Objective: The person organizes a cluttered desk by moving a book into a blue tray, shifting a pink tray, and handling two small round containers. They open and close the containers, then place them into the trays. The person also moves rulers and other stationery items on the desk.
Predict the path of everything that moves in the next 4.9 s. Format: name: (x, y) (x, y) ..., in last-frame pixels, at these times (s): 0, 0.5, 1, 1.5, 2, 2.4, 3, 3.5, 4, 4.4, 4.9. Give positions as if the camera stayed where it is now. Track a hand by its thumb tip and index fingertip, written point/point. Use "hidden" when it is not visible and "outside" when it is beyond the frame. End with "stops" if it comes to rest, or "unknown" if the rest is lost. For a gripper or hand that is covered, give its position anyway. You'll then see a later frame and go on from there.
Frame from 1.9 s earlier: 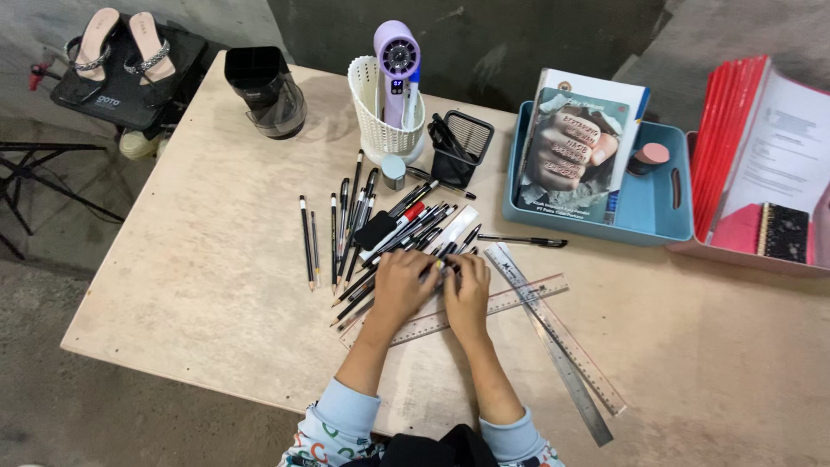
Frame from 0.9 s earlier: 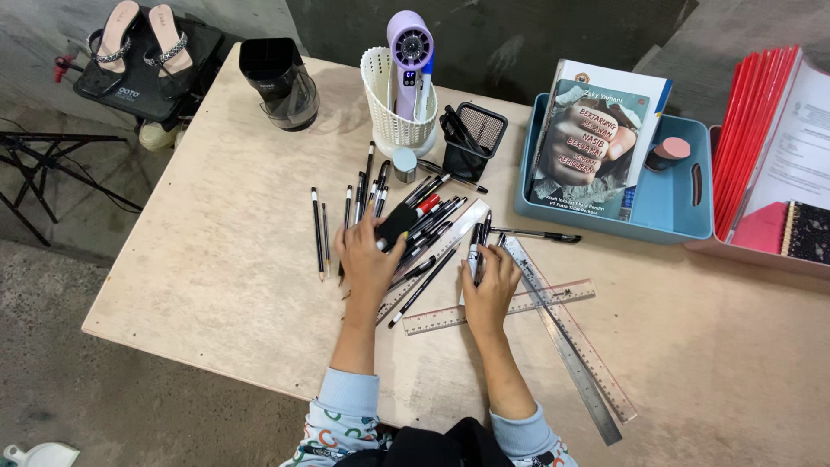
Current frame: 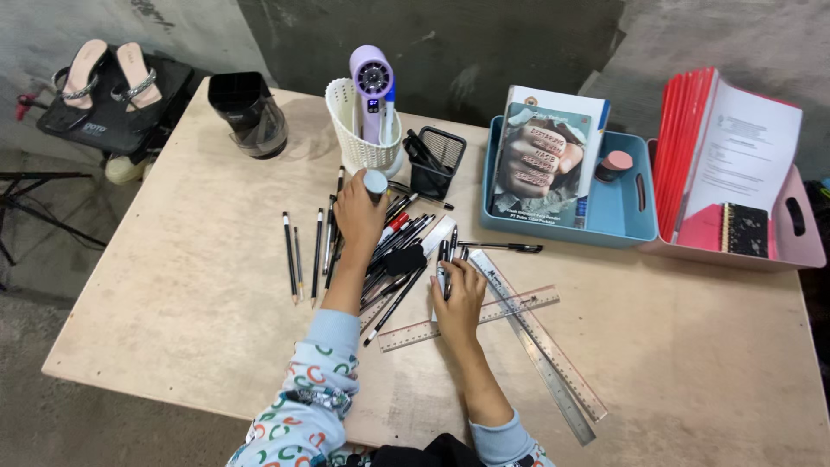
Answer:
small round container with light blue lid: (375, 185) (464, 282) (469, 275) (476, 276) (476, 270) (481, 275) (484, 277) (481, 273) (488, 290) (494, 292) (486, 282)
bunch of black pens and a white marker: (446, 262) (472, 247) stops
left hand: (387, 193)/(360, 167) (453, 286)/(456, 255) (459, 280)/(457, 256) (472, 300)/(461, 256) (467, 290)/(462, 261) (476, 299)/(470, 263) (481, 298)/(479, 260) (476, 295)/(477, 256) (481, 308)/(491, 274) (474, 306)/(492, 274) (479, 300)/(487, 268)
right hand: (433, 279)/(442, 263) (493, 282)/(485, 265) (476, 294)/(478, 266) (499, 283)/(479, 264) (476, 297)/(477, 273) (477, 282)/(494, 260) (487, 274)/(496, 255) (494, 278)/(499, 255) (497, 275)/(495, 260) (529, 278)/(499, 270) (497, 275)/(498, 245)

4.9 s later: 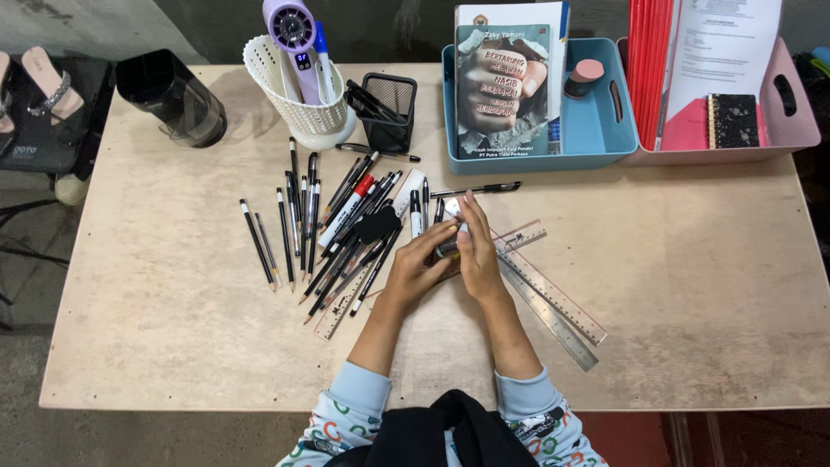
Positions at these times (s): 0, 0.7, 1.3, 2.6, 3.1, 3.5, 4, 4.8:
small round container with light blue lid: (453, 241) (438, 235) (437, 226) stops
left hand: (452, 261)/(453, 226) (444, 254)/(428, 216) (445, 253)/(422, 204) (439, 251)/(426, 211) (444, 253)/(426, 219) (444, 256)/(424, 215) (447, 257)/(434, 221) (445, 255)/(422, 224)
right hand: (464, 231)/(462, 200) (493, 230)/(467, 211) (441, 244)/(445, 204) (430, 253)/(438, 215) (441, 250)/(442, 215) (458, 243)/(459, 206) (445, 243)/(449, 209) (442, 253)/(446, 210)

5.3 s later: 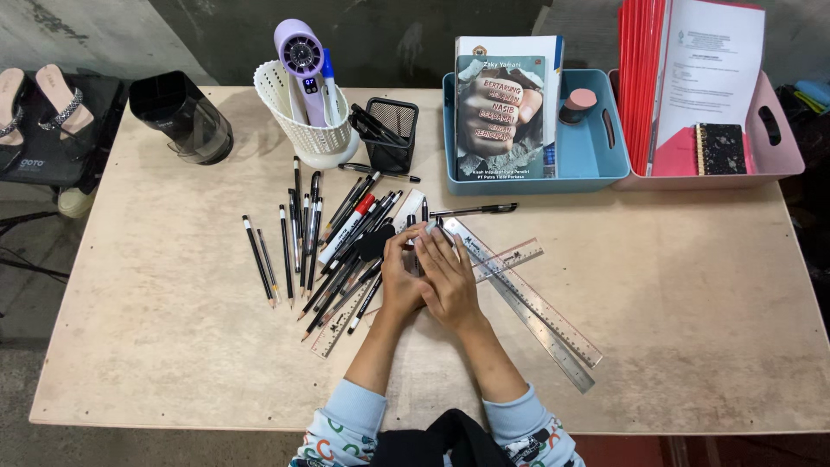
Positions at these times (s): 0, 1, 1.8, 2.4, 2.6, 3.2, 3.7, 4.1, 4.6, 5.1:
left hand: (442, 266)/(419, 233) (445, 272)/(427, 236) (442, 261)/(413, 224) (442, 262)/(427, 235) (435, 258)/(416, 239) (434, 255)/(421, 230) (440, 267)/(436, 242) (433, 265)/(411, 231) (435, 262)/(413, 225) (425, 259)/(414, 230)
right hand: (419, 279)/(417, 241) (454, 255)/(459, 218) (447, 265)/(449, 224) (461, 261)/(458, 221) (459, 262)/(460, 220) (454, 279)/(453, 224) (456, 274)/(462, 220) (442, 298)/(457, 233) (451, 294)/(465, 227) (452, 290)/(447, 226)

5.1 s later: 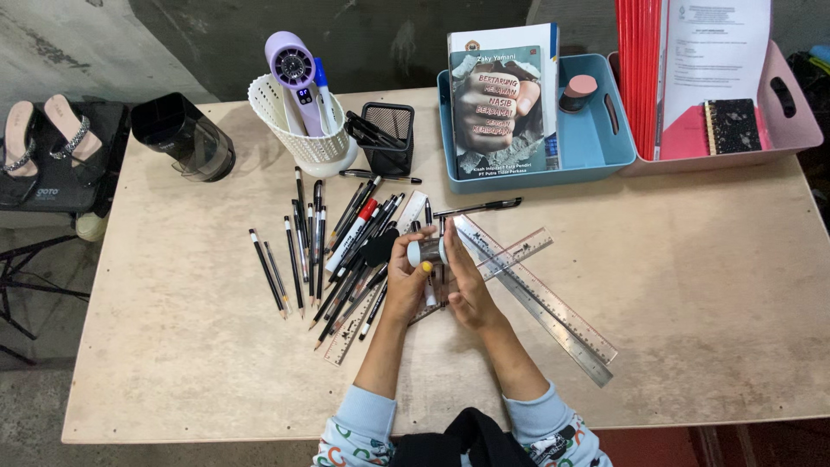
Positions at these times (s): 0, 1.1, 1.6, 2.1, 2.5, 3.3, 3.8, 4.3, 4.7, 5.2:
small round container with light blue lid: (427, 252) (425, 243) (436, 252) (435, 247) (435, 246) (443, 247) (450, 256) stops
left hand: (429, 264)/(418, 235) (428, 255)/(423, 224) (415, 256)/(437, 236) (421, 252)/(433, 233) (435, 262)/(421, 222) (442, 264)/(443, 241) (450, 272)/(452, 244) stops
right hand: (457, 294)/(449, 229) (427, 302)/(450, 241) (438, 293)/(463, 232) (448, 290)/(460, 235) (467, 270)/(469, 224) (435, 288)/(439, 249) (455, 279)/(459, 242) (455, 266)/(465, 239) (453, 265)/(457, 234) (453, 266)/(452, 241)

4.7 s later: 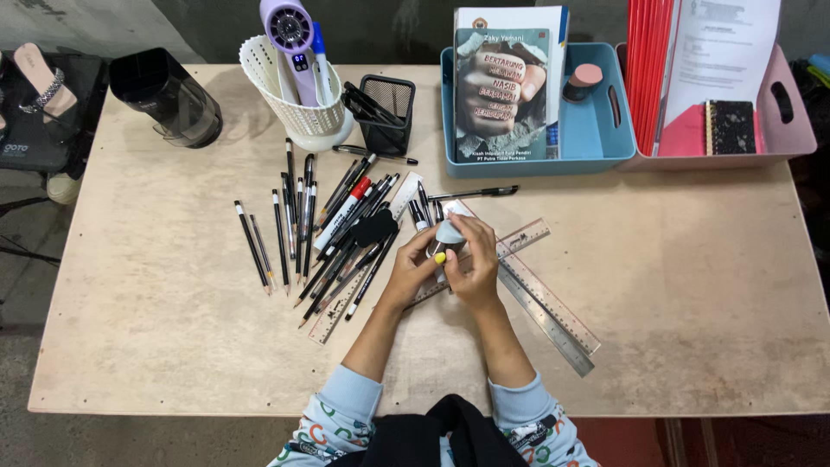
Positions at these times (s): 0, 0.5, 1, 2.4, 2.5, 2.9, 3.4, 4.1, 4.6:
small round container with light blue lid: (446, 239) (445, 237) (447, 240) (436, 232) (437, 235) (448, 241) (454, 244) (459, 251) (468, 248)
left hand: (443, 257)/(443, 225) (439, 254)/(441, 225) (439, 251)/(444, 226) (429, 249)/(432, 222) (431, 250)/(434, 222) (447, 260)/(444, 224) (451, 266)/(446, 233) (453, 272)/(455, 238) (452, 273)/(453, 234)
right hand: (448, 248)/(454, 217) (447, 249)/(449, 223) (445, 247)/(455, 216) (420, 455)/(414, 456) outside/(411, 466) (457, 446)/(434, 449) (458, 236)/(460, 220) (482, 230)/(464, 241) (499, 221)/(472, 231)

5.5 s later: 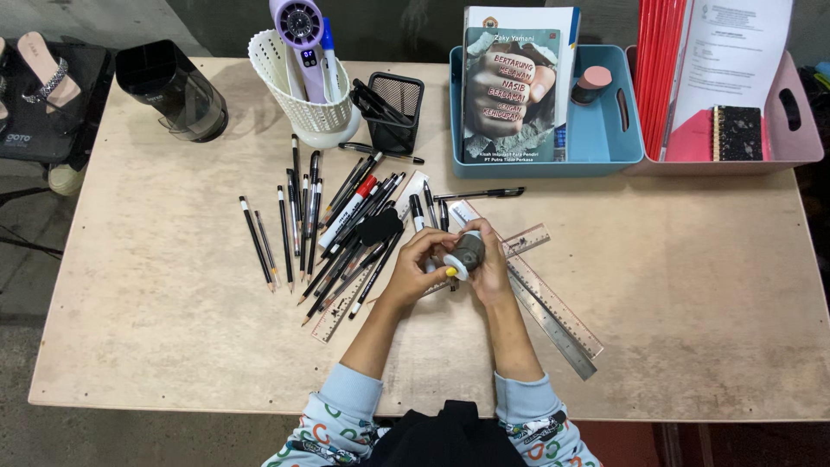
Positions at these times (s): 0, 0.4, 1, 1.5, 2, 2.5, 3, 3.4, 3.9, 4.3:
small round container with light blue lid: (464, 254) (457, 236) (459, 231) (447, 250) (446, 253) (458, 247) (443, 246) (438, 245) (446, 240) (450, 236)
left hand: (457, 270)/(456, 238) (448, 254)/(446, 229) (446, 251)/(446, 219) (446, 255)/(449, 236) (450, 257)/(446, 244) (421, 241)/(435, 227) (439, 253)/(442, 220) (452, 258)/(444, 224) (454, 262)/(446, 224) (456, 264)/(442, 216)
right hand: (489, 224)/(466, 233) (461, 247)/(466, 219) (455, 247)/(472, 218) (459, 243)/(454, 238) (471, 242)/(456, 247) (496, 231)/(463, 231) (467, 241)/(448, 220) (457, 241)/(450, 220) (462, 248)/(469, 216) (456, 241)/(466, 225)

